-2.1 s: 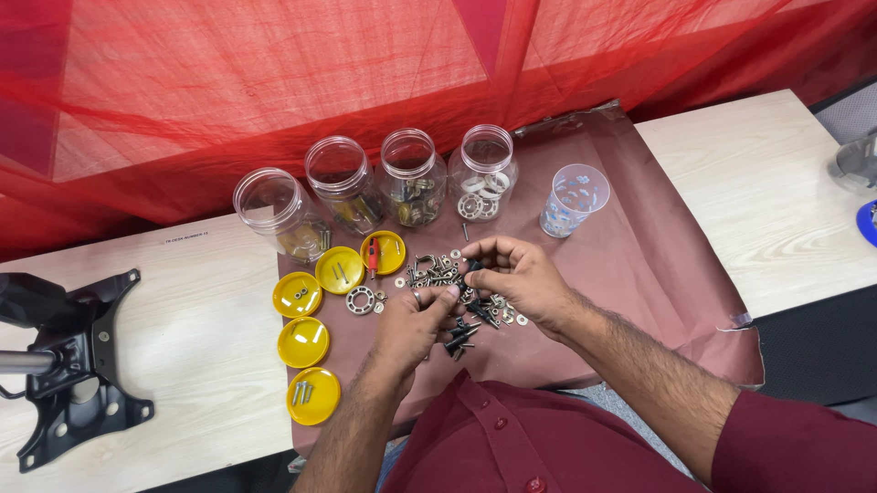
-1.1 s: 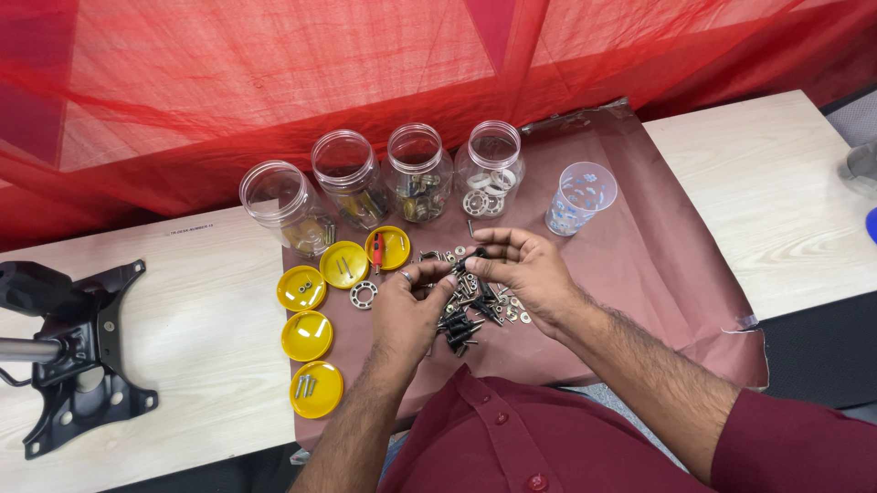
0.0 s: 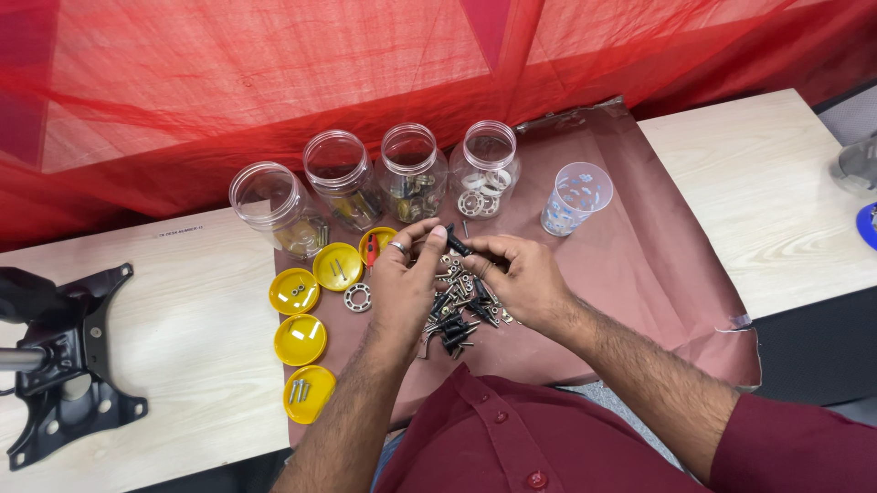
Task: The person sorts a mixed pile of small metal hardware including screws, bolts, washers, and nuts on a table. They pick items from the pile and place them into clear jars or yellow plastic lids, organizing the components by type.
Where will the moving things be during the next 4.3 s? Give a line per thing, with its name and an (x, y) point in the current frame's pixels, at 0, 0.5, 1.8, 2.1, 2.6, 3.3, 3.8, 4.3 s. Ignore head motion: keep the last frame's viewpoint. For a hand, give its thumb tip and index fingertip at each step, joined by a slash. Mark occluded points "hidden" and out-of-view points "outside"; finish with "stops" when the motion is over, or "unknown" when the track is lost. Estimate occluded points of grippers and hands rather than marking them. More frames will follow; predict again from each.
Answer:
metal ring clamp: (422, 260) (422, 260) (422, 260) (422, 260) (422, 262) (422, 267) (406, 270) (421, 252)
left hand: (437, 234)/(442, 227) (436, 230)/(440, 229) (332, 231)/(326, 226) (363, 325)/(359, 322) (360, 374)/(356, 367) (381, 334)/(371, 320) (384, 278)/(400, 275) (392, 269)/(411, 270)
right hand: (467, 261)/(460, 244) (477, 248)/(474, 241) (471, 301)/(469, 295) (452, 292)/(448, 286) (416, 284)/(419, 267) (427, 286)/(419, 269) (420, 291)/(410, 258) (435, 268)/(421, 242)

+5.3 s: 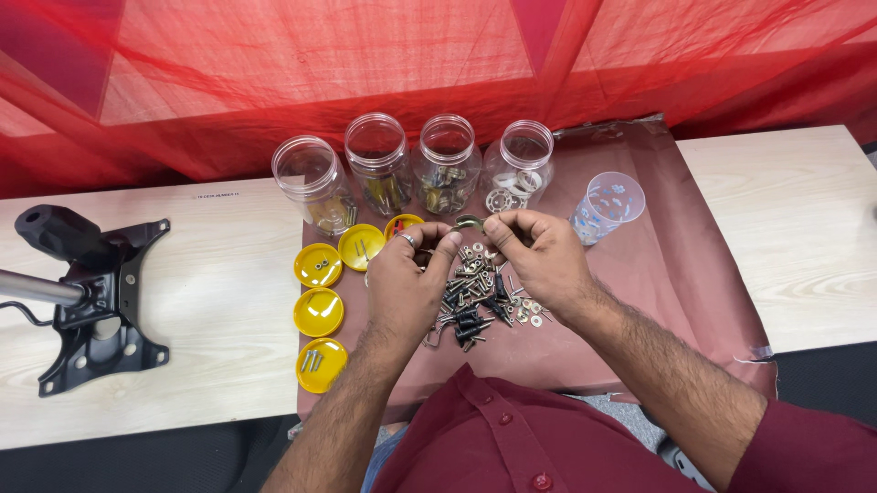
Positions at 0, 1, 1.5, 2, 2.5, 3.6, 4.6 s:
metal ring clamp: (467, 223) (436, 137) hidden hidden hidden hidden hidden
thin metal screw: hidden hidden hidden hidden hidden (474, 266) (469, 243)
left hand: (454, 238)/(448, 237) (446, 138)/(440, 137) (448, 253)/(442, 252) (443, 307)/(435, 306) (442, 328)/(436, 328) (469, 298)/(457, 274) (457, 251)/(461, 240)
right hand: (490, 226)/(482, 231) (506, 263)/(500, 263) (517, 291)/(523, 273) (512, 333)/(517, 281) (507, 297)/(502, 275) (482, 270)/(475, 265) (479, 249)/(475, 227)

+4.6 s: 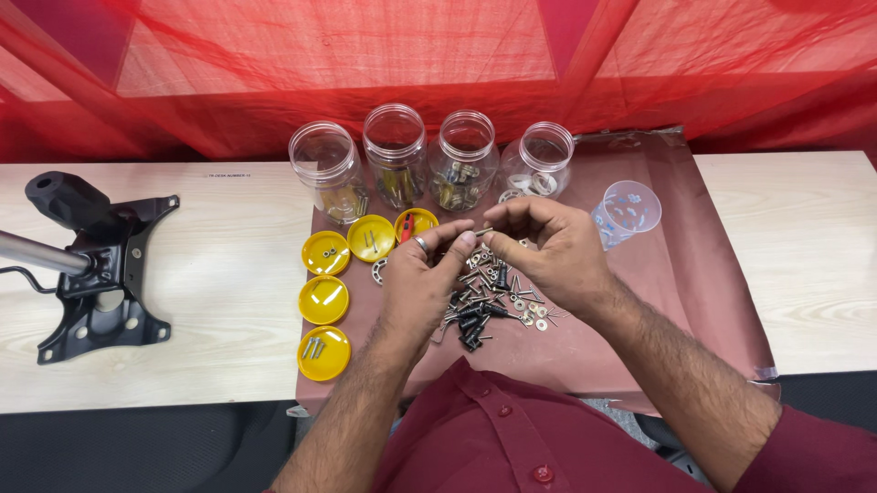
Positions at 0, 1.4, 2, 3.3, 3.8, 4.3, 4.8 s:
black sleeved bolt: hidden hidden hidden (470, 290) (471, 251) (487, 228) (497, 199)
left hand: (468, 239)/(473, 228) (365, 221)/(361, 214) (422, 316)/(419, 308) (448, 310)/(446, 300) (469, 262)/(470, 249) (486, 239)/(486, 223) (482, 206)/(493, 193)
right hand: (491, 237)/(488, 215) (509, 298)/(513, 274) (495, 300)/(505, 279) (479, 294)/(477, 284) (485, 259)/(482, 243) (514, 224)/(506, 224) (518, 207)/(505, 203)

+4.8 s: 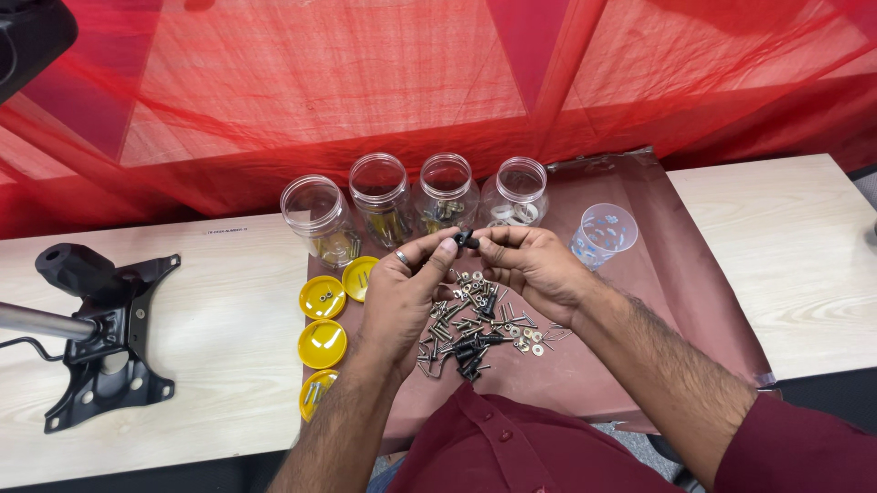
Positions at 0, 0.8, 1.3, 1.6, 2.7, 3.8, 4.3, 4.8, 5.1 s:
black sleeved bolt: (466, 240) (454, 267) (354, 165) hidden hidden hidden hidden hidden hidden
left hand: (450, 249)/(461, 235) (441, 271)/(449, 259) (368, 166)/(354, 156) (395, 196)/(383, 185) (467, 331)/(464, 321) (487, 318)/(485, 311) (487, 328)/(484, 318) (492, 314)/(481, 289) (481, 298)/(473, 282)
right hand: (488, 244)/(476, 241) (476, 266)/(471, 255) (507, 294)/(502, 288) (532, 313)/(532, 308) (548, 296)/(546, 284) (524, 322)/(519, 316) (515, 322)/(518, 317) (500, 293)/(489, 302) (494, 283)/(481, 285)

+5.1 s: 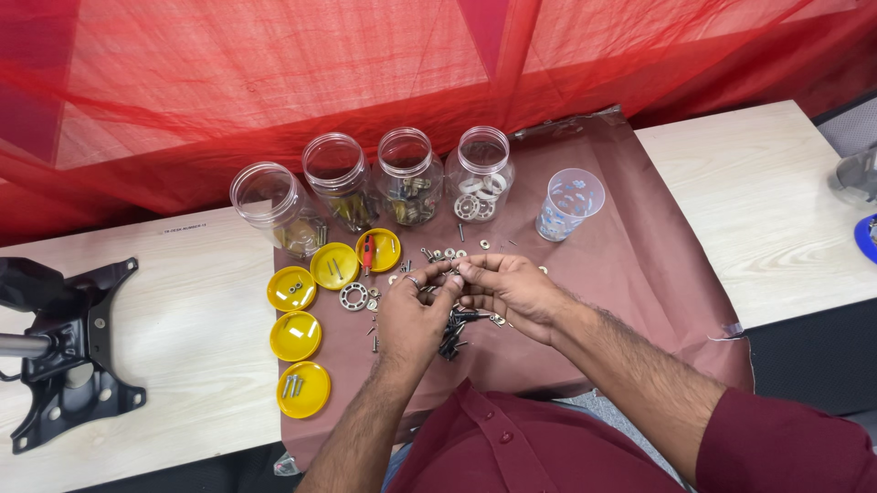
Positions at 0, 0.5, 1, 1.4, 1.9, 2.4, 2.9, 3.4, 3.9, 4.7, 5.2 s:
small steel nut: (454, 273) (436, 274) (402, 283) (387, 290) (362, 287) (386, 299) (410, 301) (396, 325) (274, 300) (265, 308) (265, 308)
small steel nut: hidden hidden (432, 263) (438, 264) (447, 253) (394, 295) (416, 304) (399, 327) (276, 302) stops
left hand: (455, 284)/(446, 267) (437, 283)/(431, 273) (399, 284)/(414, 292) (382, 293)/(409, 299) (352, 295)/(367, 283) (380, 306)/(392, 304) (404, 303)/(418, 304) (391, 324)/(405, 329) (272, 299)/(269, 302) (298, 341)/(295, 335) (367, 353)/(356, 342)
right hand: (468, 266)/(455, 270) (448, 269)/(436, 270) (442, 261)/(436, 272) (448, 264)/(443, 261) (458, 252)/(448, 247) (404, 298)/(396, 289) (424, 313)/(415, 295) (399, 337)/(396, 319) (411, 323)/(418, 321) (435, 327)/(437, 318) (461, 334)/(462, 326)

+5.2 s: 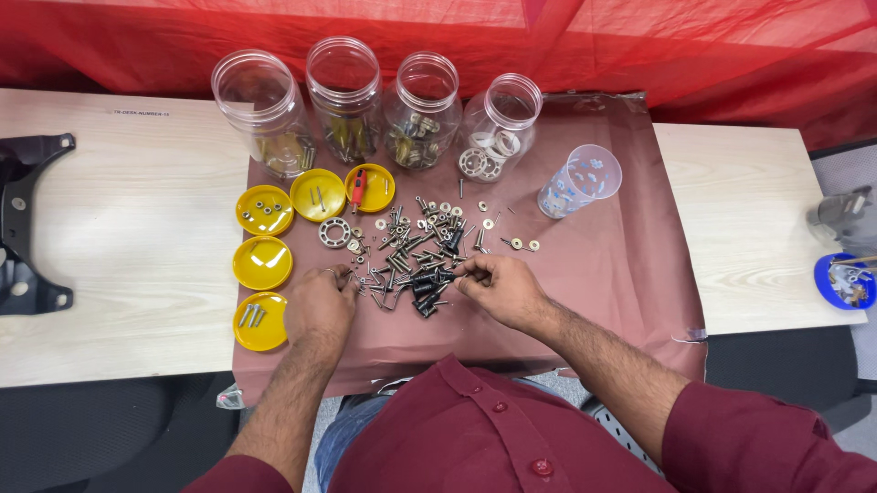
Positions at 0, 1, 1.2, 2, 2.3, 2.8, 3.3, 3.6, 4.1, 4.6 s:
short silver bolt: hidden hidden hidden (456, 246) (462, 240) (386, 255) (266, 304) (280, 304) (290, 308) (290, 308)
left hand: (356, 285)/(345, 272) (376, 250)/(383, 253) (374, 277)/(370, 268) (435, 256)/(433, 233) (467, 249)/(468, 228) (391, 257)/(396, 250) (264, 314)/(261, 311) (284, 308)/(280, 304) (400, 287)/(395, 266) (417, 282)/(405, 257)
right hand: (460, 285)/(460, 277) (398, 254)/(393, 244) (419, 239)/(420, 242) (470, 255)/(466, 246) (475, 250)/(471, 241) (434, 261)/(433, 247) (423, 272)/(421, 261) (432, 272)/(430, 262) (496, 276)/(497, 270) (503, 276)/(501, 268)

